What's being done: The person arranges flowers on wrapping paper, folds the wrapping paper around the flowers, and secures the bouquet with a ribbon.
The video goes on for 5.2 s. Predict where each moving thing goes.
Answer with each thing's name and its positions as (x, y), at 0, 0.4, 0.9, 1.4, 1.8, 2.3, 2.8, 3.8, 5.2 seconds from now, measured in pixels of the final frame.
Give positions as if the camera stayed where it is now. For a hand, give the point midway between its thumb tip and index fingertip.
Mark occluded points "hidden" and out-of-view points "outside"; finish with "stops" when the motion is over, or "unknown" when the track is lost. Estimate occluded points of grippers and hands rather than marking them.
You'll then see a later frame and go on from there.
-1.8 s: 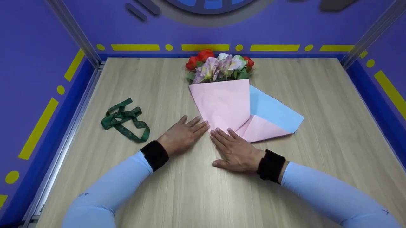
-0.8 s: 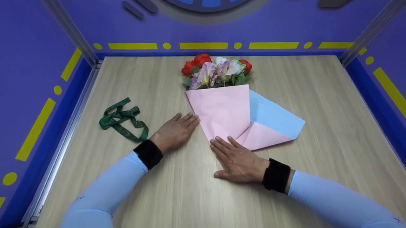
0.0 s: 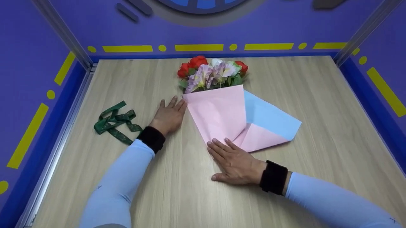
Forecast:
left hand: (187, 111) (185, 104) (198, 124) (219, 153) (225, 152) (226, 149) (226, 148) stops

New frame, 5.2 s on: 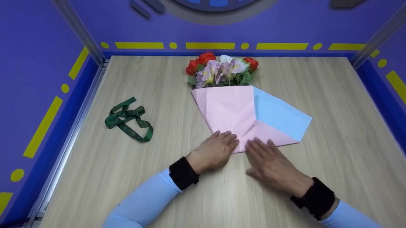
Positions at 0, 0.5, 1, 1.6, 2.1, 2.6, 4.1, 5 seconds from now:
left hand: (236, 147) (236, 147) (237, 149) (228, 152) (228, 153) (230, 147) (241, 142) (242, 152)
right hand: (256, 155) (278, 152) (249, 143) (248, 143) (258, 137) (294, 118) (276, 125) (265, 123)

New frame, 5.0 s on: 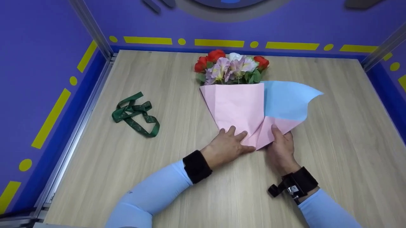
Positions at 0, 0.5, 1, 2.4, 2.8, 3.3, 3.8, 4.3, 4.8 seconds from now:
pink and blue wrapping paper: (251, 113) (244, 111) (237, 111) (232, 108) stops
left hand: (250, 151) (248, 146) (246, 141) (242, 144) (227, 150) (218, 126) stops
right hand: (274, 123) (256, 126) (260, 120) (246, 122) (240, 127) (246, 132) (253, 141) (255, 143) (256, 141)

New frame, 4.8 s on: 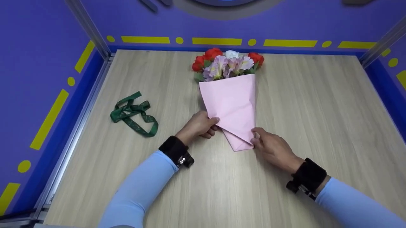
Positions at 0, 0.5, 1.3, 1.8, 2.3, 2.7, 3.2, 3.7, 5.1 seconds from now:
left hand: (219, 126) (216, 125) (205, 113) (202, 105) (248, 150) (247, 152) (246, 151) (248, 150) (244, 155)
right hand: (255, 139) (254, 137) (252, 139) (252, 140) (253, 138) (255, 141) (255, 130) (252, 138) (254, 132)

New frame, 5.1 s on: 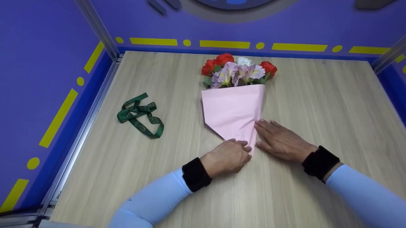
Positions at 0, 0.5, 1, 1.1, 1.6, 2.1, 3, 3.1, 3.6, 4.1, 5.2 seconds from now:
right hand: (259, 136) (260, 128) (257, 127) (257, 126) (257, 123) (263, 113) (261, 110) unknown

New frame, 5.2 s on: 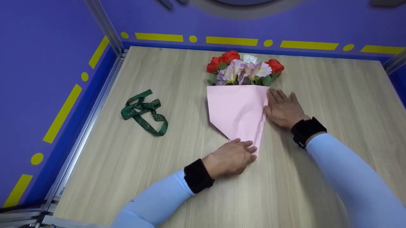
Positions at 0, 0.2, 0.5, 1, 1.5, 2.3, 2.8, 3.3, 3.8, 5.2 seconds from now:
right hand: (268, 103) (266, 120) (263, 157) (269, 143) (268, 136) (270, 118) (269, 113) (267, 109) (270, 105) (269, 104)

